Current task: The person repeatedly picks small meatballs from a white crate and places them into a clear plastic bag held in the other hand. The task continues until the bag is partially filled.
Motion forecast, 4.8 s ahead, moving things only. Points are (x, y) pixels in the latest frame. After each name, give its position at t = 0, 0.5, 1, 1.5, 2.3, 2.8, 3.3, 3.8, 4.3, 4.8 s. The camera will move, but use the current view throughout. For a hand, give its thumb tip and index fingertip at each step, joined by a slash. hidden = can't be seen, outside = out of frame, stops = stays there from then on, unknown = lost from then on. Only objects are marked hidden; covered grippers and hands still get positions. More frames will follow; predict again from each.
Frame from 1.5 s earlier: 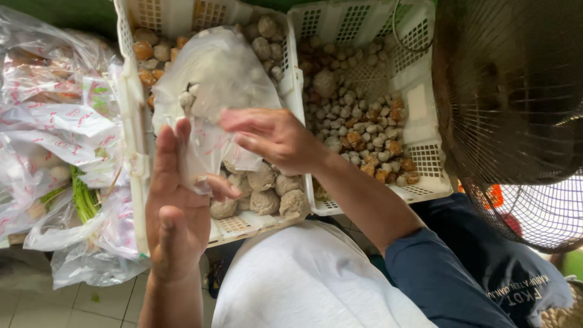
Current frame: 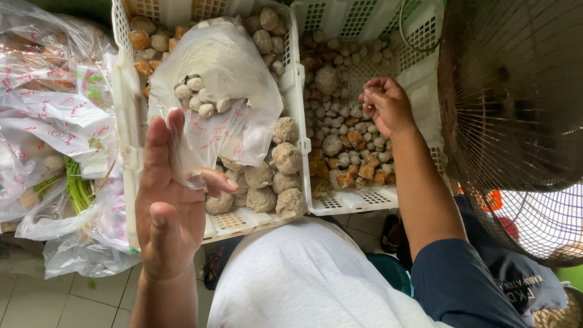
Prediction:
clear plastic bag: (214, 96) (205, 99) (199, 99) (196, 107) (210, 97) (215, 96) (204, 97) (170, 102) (206, 102) (213, 93)
handful of small meatballs: (373, 95) (362, 99) (348, 105) hidden hidden hidden hidden hidden hidden hidden
handful of small meatballs: hidden hidden hidden hidden hidden (375, 98) (313, 132) (219, 98) hidden hidden
left hand: (154, 212)/(160, 124) (152, 217)/(152, 128) (157, 211)/(164, 122) (148, 213)/(162, 124) (146, 217)/(151, 132) (147, 208)/(156, 123) (155, 207)/(165, 117) (157, 210)/(164, 126) (139, 221)/(149, 129) (146, 212)/(151, 129)
right hand: (364, 89)/(365, 85) (347, 88)/(346, 78) (351, 96)/(346, 94) (243, 90)/(233, 80) (343, 107)/(338, 97) (394, 77)/(373, 74) (311, 125)/(301, 117) (237, 35)/(191, 57) (353, 92)/(356, 81) (326, 114)/(323, 94)

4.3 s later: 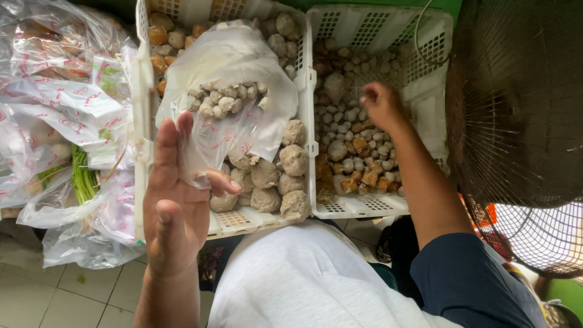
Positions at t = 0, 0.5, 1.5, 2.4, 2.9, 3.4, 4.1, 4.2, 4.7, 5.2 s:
clear plastic bag: (228, 98) (234, 90) (230, 96) (223, 95) (230, 90) (231, 88) (237, 91) (236, 91) (224, 95) (221, 95)
left hand: (160, 210)/(169, 121) (168, 201)/(171, 122) (163, 197)/(170, 110) (161, 199)/(172, 117) (160, 201)/(165, 118) (169, 198)/(170, 115) (171, 194)/(179, 107) (171, 196)/(179, 108) (162, 197)/(169, 114) (161, 197)/(171, 112)
right hand: (361, 97)/(364, 86) (332, 118)/(330, 98) (386, 102)/(367, 90) (340, 95)/(338, 86) (309, 125)/(307, 104) (313, 139)/(309, 123) (351, 95)/(346, 100) (340, 104)/(341, 104) (321, 120)/(324, 110) (323, 113)/(319, 108)

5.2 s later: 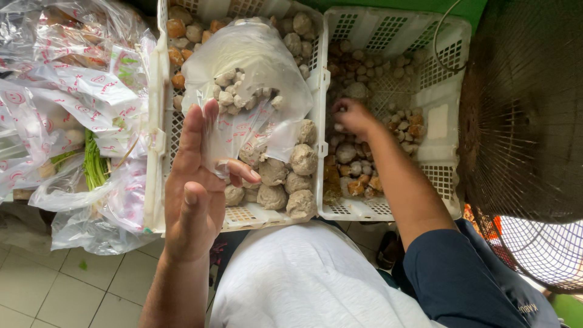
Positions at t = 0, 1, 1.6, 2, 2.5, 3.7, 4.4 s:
clear plastic bag: (248, 93) (242, 86) (256, 87) (260, 87) (262, 88) (249, 94) (258, 92)
left hand: (187, 189)/(196, 107) (208, 184)/(219, 107) (196, 190)/(203, 109) (198, 188)/(200, 110) (199, 187)/(204, 110) (207, 183)/(213, 107) (196, 187)/(205, 108)
right hand: (335, 117)/(331, 112) (278, 105)/(260, 94) (374, 110)/(375, 103) (345, 125)/(344, 107) (334, 128)/(328, 120) (350, 124)/(318, 117) (363, 87)/(361, 88)

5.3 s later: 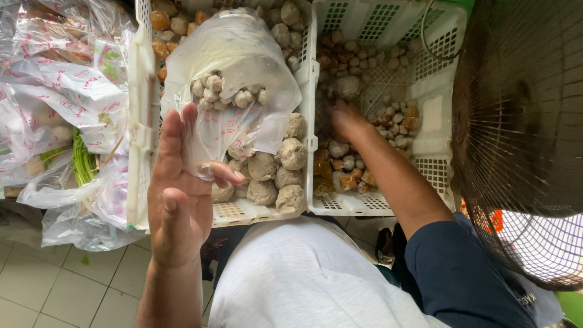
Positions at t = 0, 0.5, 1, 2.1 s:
handful of small meatballs: hidden (370, 110) (354, 138) hidden
left hand: (168, 197)/(175, 113) (169, 191)/(180, 110) (177, 190)/(186, 106) unknown
right hand: (337, 122)/(328, 111) (376, 96)/(360, 90) (367, 119)/(347, 108) (385, 169)/(386, 163)

